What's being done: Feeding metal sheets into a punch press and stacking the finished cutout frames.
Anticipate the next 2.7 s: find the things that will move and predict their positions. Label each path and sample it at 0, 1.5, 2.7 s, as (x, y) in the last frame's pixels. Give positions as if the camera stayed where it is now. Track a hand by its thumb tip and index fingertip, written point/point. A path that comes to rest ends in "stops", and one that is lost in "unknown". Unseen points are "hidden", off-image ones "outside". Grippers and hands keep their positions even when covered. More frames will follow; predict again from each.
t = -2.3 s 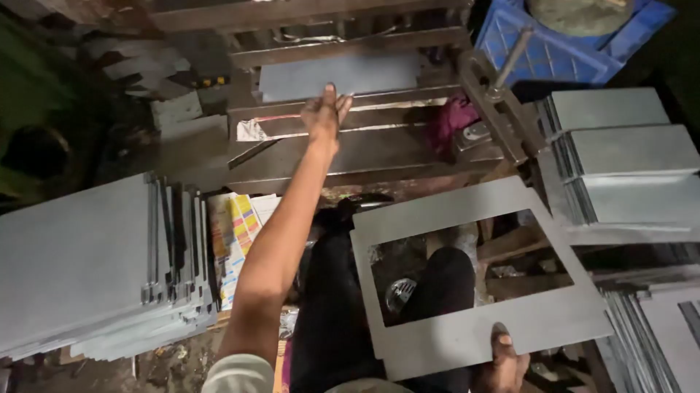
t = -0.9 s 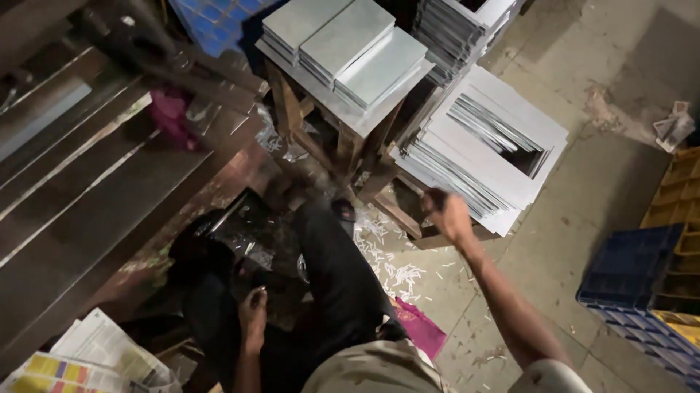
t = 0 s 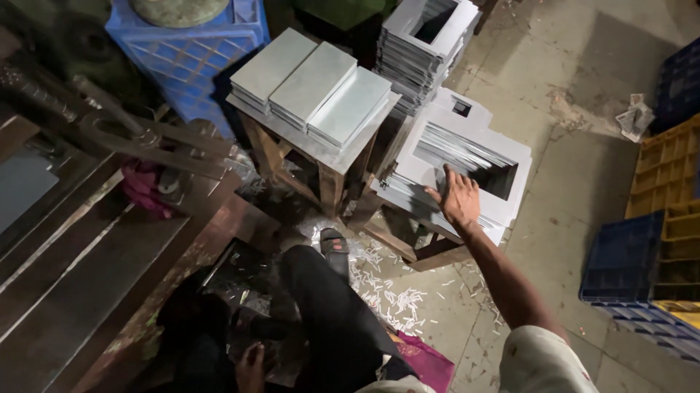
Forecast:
left hand: (262, 341)/(263, 342) (264, 342)/(263, 343) (257, 358)/(262, 351)
right hand: (424, 189)/(448, 163) (440, 179)/(446, 170) (365, 221)/(373, 202)

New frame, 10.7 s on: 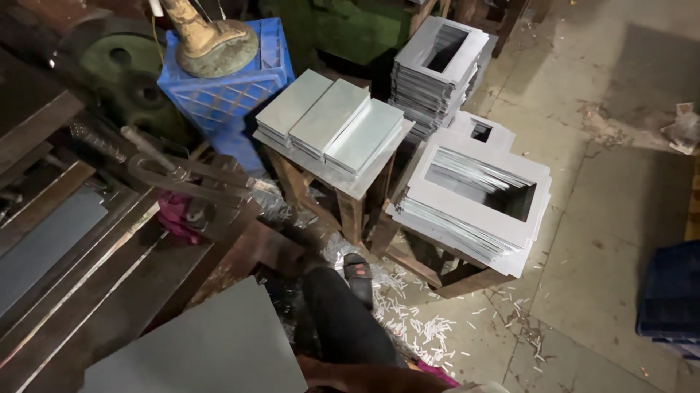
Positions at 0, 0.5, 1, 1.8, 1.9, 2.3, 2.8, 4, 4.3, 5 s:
grey metal sheet: (46, 238) (46, 238) (46, 238) (75, 232) (76, 229) (79, 251) (268, 289) (323, 294) (319, 308) (365, 267)
grey metal sheet: hidden hidden (226, 392) outside outside outside (145, 345) (79, 248) (80, 241) (82, 222)

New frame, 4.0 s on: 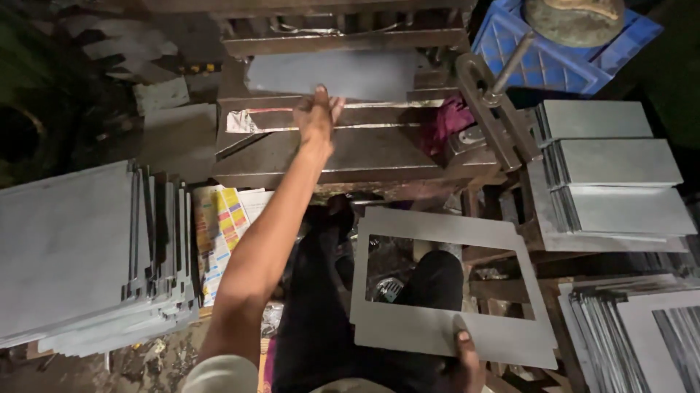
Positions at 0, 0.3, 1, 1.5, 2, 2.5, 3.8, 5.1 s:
grey metal sheet: (448, 284) (444, 291) (542, 324) outside outside outside (656, 331) (656, 331)
grey metal sheet: (330, 74) (336, 71) (349, 60) stops
grey metal sheet: (63, 249) (63, 249) (63, 249) (63, 249) (63, 249) (63, 249) (63, 249) (114, 261)
left hand: (323, 84)/(326, 93) (337, 77)/(338, 88) (375, 230)/(380, 231) (364, 279)/(366, 266) (358, 278)/(358, 278) (357, 275)/(353, 278) (356, 297)/(358, 287) (167, 347)/(102, 274)
right hand: (462, 348)/(451, 344) (460, 337)/(449, 337) (518, 368)/(491, 363) outside (642, 351)/(694, 363) (633, 352)/(693, 360) (367, 276)/(367, 265) (370, 277)/(373, 273)

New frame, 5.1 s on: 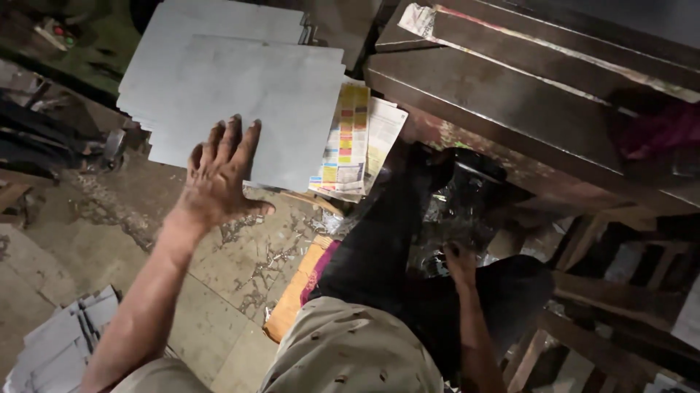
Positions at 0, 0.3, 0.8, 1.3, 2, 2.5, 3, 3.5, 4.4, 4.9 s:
grey metal sheet: (634, 20) (634, 20) (634, 20) outside (615, 250) (576, 305) (536, 301) (589, 330) (530, 290) (524, 288)
grey metal sheet: (257, 109) (246, 82) (353, 155) (392, 183) (490, 83) outside outside outside stops
left hand: (274, 206)/(252, 116) (219, 153)/(209, 105) (313, 177)/(317, 170) (364, 208)/(365, 198) (440, 120)/(438, 117) (551, 29)/(524, 43) outside/(581, 20) (495, 177)/(484, 181) (452, 211)/(456, 222) (453, 216)/(459, 221)
right hand: (445, 243)/(449, 242) (446, 243)/(449, 240) (594, 112)/(562, 124) outside/(560, 23) (524, 314)/(571, 323) (543, 372)/(546, 366) (522, 358)/(524, 350) (549, 375)/(548, 367) (531, 350)/(521, 344) (533, 353)/(511, 341)

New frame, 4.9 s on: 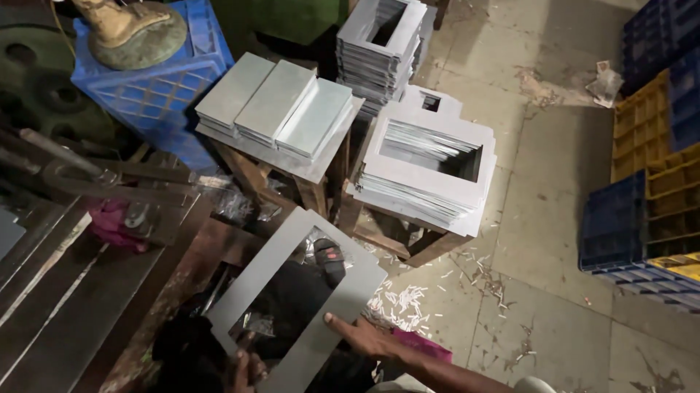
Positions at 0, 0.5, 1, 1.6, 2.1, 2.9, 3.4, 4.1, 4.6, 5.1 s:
grey metal sheet: (293, 300) (327, 279) (397, 181) (430, 149) (433, 149) (434, 146) (438, 149) (438, 148) stops
left hand: (244, 346)/(254, 333) (261, 375)/(253, 366) (270, 354)/(267, 356) (267, 357)/(261, 360) (271, 352)/(262, 359) (271, 352)/(267, 356) (271, 353)/(262, 360) (268, 349)/(270, 352) (271, 348)/(264, 350) (271, 347)/(260, 349)
right hand: (328, 319)/(333, 320) (359, 291)/(352, 296) (422, 215)/(410, 213) (413, 205)/(411, 210) (396, 183)/(416, 148) (450, 158)/(487, 138) (471, 168)/(493, 164) (471, 168)/(488, 164) (439, 161)/(459, 135) (392, 189)/(408, 150)

